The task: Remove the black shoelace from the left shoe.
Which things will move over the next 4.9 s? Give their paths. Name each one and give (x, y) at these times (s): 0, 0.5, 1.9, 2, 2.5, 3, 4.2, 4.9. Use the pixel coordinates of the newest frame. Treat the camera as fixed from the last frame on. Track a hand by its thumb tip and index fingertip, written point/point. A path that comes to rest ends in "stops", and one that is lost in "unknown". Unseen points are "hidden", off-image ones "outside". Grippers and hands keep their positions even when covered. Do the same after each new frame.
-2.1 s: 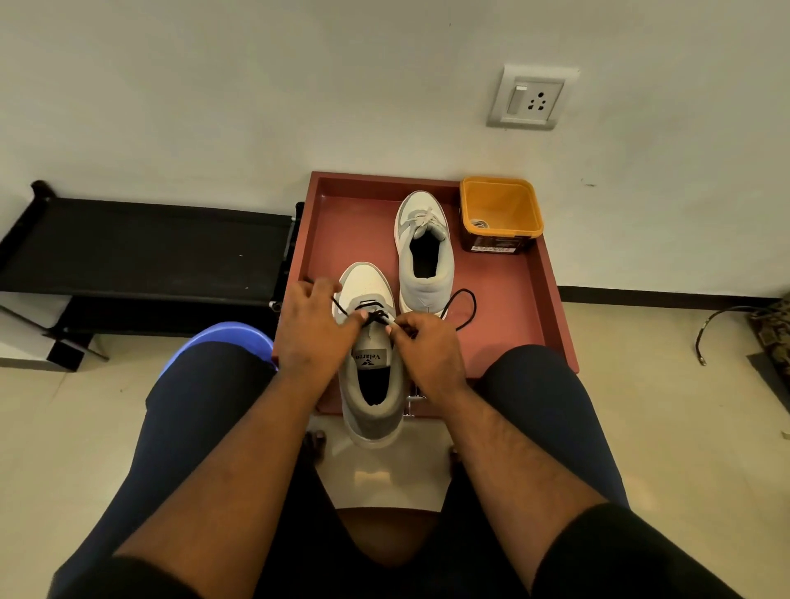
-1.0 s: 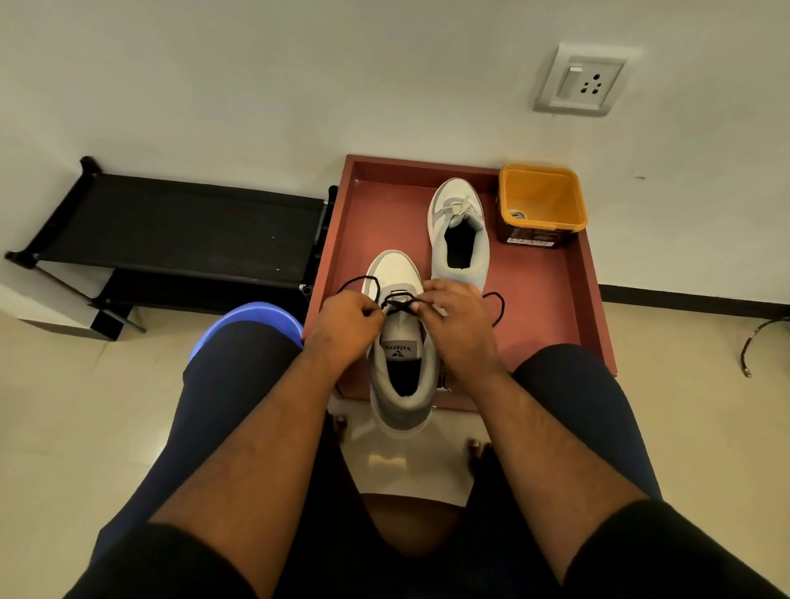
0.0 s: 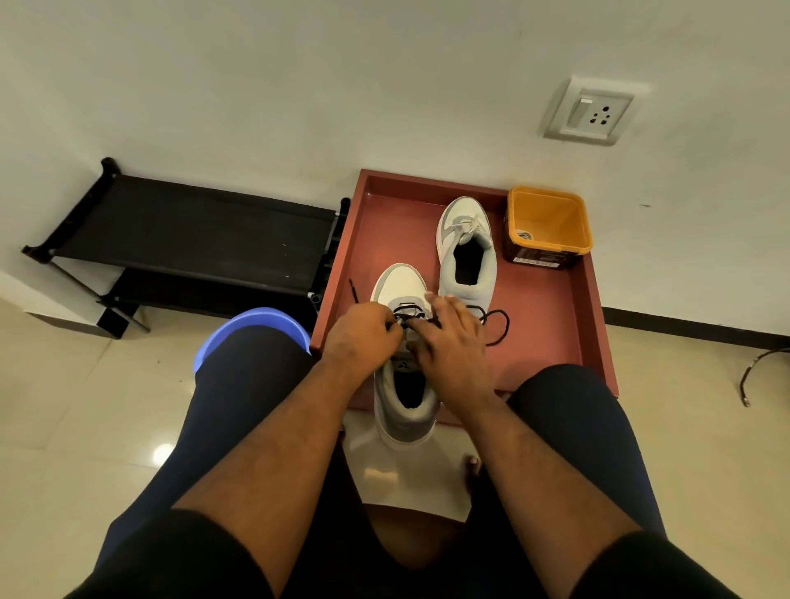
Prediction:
black shoelace: (409, 316) (446, 316) (413, 317) (417, 317) (416, 319) (402, 317) (411, 324) (415, 320)
left hand: (397, 320)/(394, 326) (398, 320)/(396, 323) (413, 318)/(409, 301) (420, 329)/(417, 321) (416, 321)/(414, 307) (284, 260)/(271, 252) (386, 344)/(386, 325) (394, 338)/(394, 321)
right hand: (416, 341)/(413, 318) (511, 294)/(515, 290) (434, 334)/(424, 326) (434, 334)/(424, 326) (432, 334)/(421, 325) (433, 332)/(428, 327) (448, 341)/(441, 322) (433, 320)/(436, 301)

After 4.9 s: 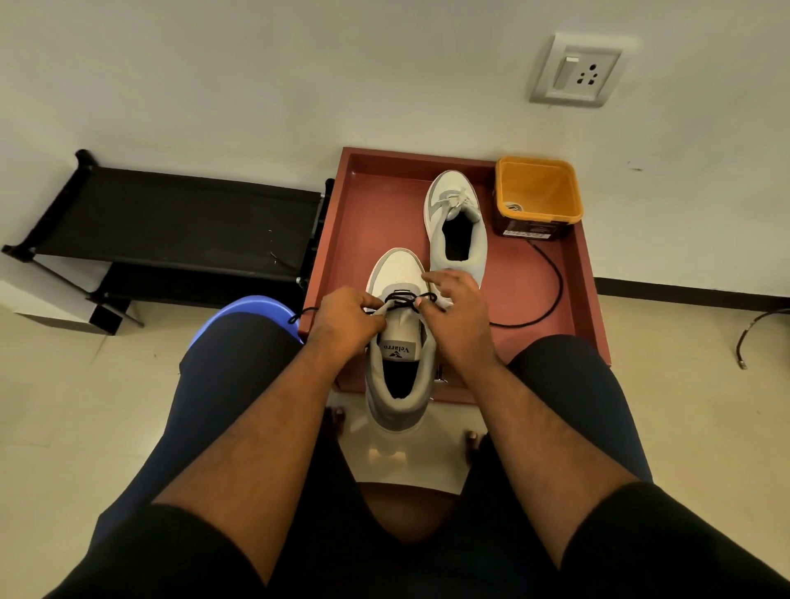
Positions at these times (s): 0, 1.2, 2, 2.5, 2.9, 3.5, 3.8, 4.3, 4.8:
black shoelace: (402, 299) (398, 298) (397, 299) (433, 310) (394, 298) (389, 300) (412, 301) (405, 302) (398, 298)
left hand: (382, 318)/(382, 301) (383, 314)/(382, 299) (385, 315)/(384, 297) (410, 312)/(411, 291) (352, 274)/(349, 270) (325, 257)/(313, 245) (407, 304)/(406, 300) (390, 288)/(391, 269) (381, 290)/(342, 260)
right hand: (420, 297)/(423, 279) (399, 321)/(396, 310) (405, 312)/(405, 309) (451, 283)/(466, 260) (426, 316)/(421, 295) (424, 315)/(420, 292) (424, 314)/(417, 292) (423, 313)/(417, 293) (424, 311)/(421, 299)

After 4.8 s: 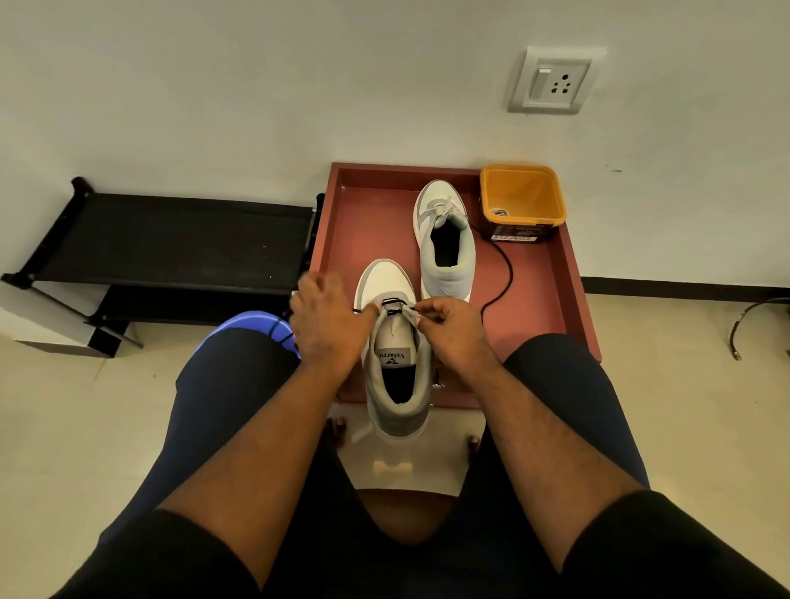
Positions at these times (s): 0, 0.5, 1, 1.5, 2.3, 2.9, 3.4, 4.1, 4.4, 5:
black shoelace: (390, 305) (388, 309) (387, 303) (391, 287) (408, 247) (406, 263) (413, 285) (448, 168) (382, 248) (346, 285)
left hand: (373, 298)/(334, 271) (390, 319)/(377, 315) (384, 307)/(372, 278) (390, 312)/(388, 292) (393, 309)/(397, 295) (391, 311)/(401, 291) (387, 311)/(384, 295) (389, 307)/(384, 299) (377, 299)/(373, 292) (321, 266)/(306, 251)
right hand: (416, 317)/(413, 304) (412, 316)/(409, 317) (405, 302)/(401, 304) (399, 267)/(396, 272) (413, 239)/(415, 242) (437, 267)/(426, 260) (414, 293)/(408, 288) (476, 63)/(471, 64) (406, 248)/(411, 241) (422, 318)/(419, 324)

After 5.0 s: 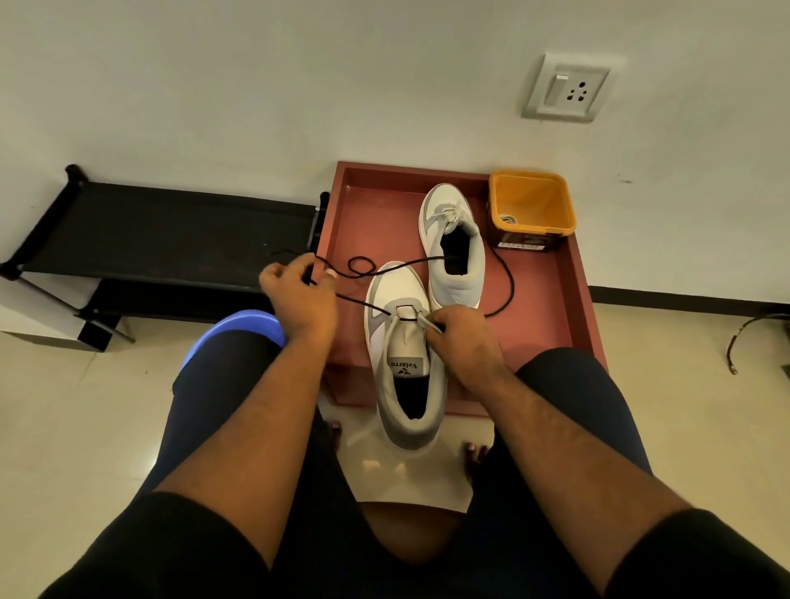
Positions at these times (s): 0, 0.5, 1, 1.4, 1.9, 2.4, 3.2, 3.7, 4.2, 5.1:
black shoelace: (352, 290) (348, 278) (333, 271) (324, 285) (366, 279) (360, 265) (321, 196) outside (127, 291) (217, 370)
left hand: (326, 270)/(311, 254) (323, 286)/(334, 279) (385, 315)/(387, 311) (256, 273)/(259, 264) (370, 302)/(368, 309) (334, 255)/(341, 261) (330, 44)/(325, 43) unknown
right hand: (429, 327)/(425, 333) (431, 323)/(427, 328) (431, 324)/(425, 329) (432, 322)/(425, 321) (433, 321)/(428, 320) (432, 259)/(432, 252) (344, 55)/(349, 35) (213, 222)/(249, 229) (126, 268)/(121, 261) (301, 202)/(294, 203)

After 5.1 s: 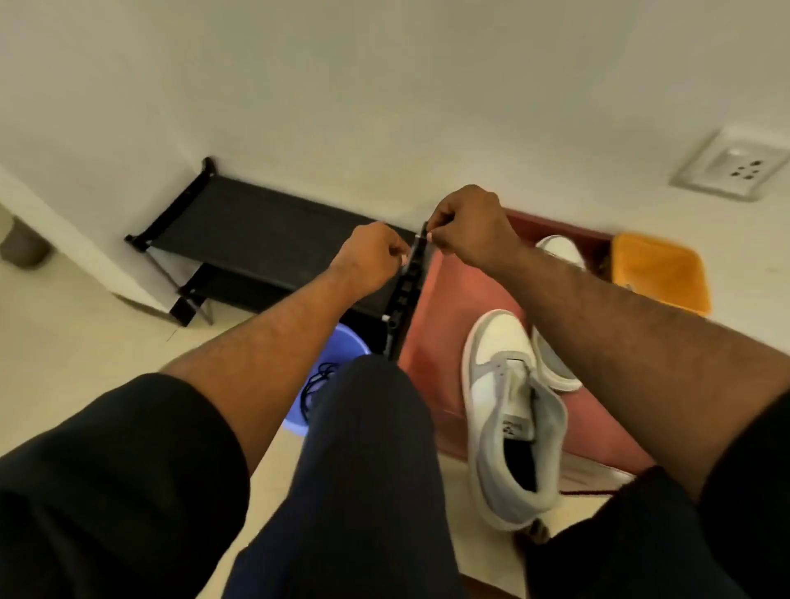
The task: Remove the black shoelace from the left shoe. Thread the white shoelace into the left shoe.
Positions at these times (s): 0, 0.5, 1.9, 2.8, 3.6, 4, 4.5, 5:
white shoelace: (634, 287) (634, 287) (596, 410) (550, 389) (557, 353) (532, 360) (534, 352) (532, 362)
left hand: (398, 257)/(406, 256) (656, 276)/(647, 259) (510, 368)/(507, 372) (580, 437)/(577, 401) (587, 328)/(585, 312) (530, 379)/(537, 389) (525, 367)/(518, 348) (519, 372)/(524, 368)
right hand: (438, 238)/(433, 238) (709, 256)/(705, 253) (678, 421)/(674, 415) (589, 395)/(597, 394) (553, 348)/(547, 348) (573, 377)/(570, 379) (553, 370)/(556, 367) (548, 374)/(547, 365)

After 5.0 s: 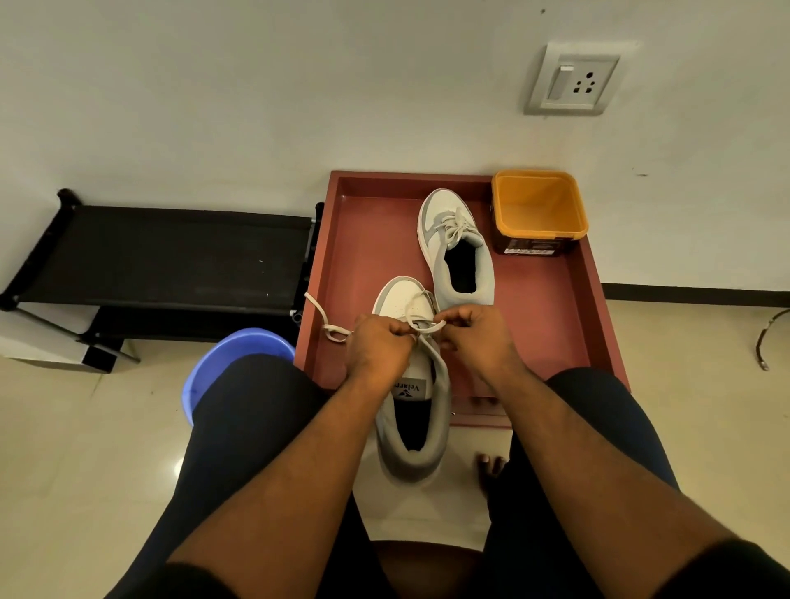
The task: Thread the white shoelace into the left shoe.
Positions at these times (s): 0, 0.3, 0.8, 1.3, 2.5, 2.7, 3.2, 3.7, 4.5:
white and grey sneaker: (410, 380) (410, 380) (410, 379) (409, 380) (410, 372) (403, 362) (399, 346) (399, 348) (407, 355)
white shoelace: (420, 324) (421, 324) (419, 324) (421, 322) (394, 320) (397, 318) (421, 339) (411, 318) (404, 305)
left hand: (414, 335)/(419, 330) (422, 329)/(422, 314) (418, 326)/(416, 324) (418, 334)/(418, 331) (449, 454)/(428, 389) (442, 431)/(420, 381) (430, 419)/(412, 361) (417, 419)/(411, 371) (374, 312)/(361, 283)
right hand: (439, 331)/(433, 323) (436, 331)/(425, 331) (432, 329)/(420, 325) (442, 339)/(427, 303) (427, 326)/(415, 318) (460, 321)/(455, 341) (459, 459)/(448, 453) (447, 368)/(447, 378) (428, 358)/(431, 317)

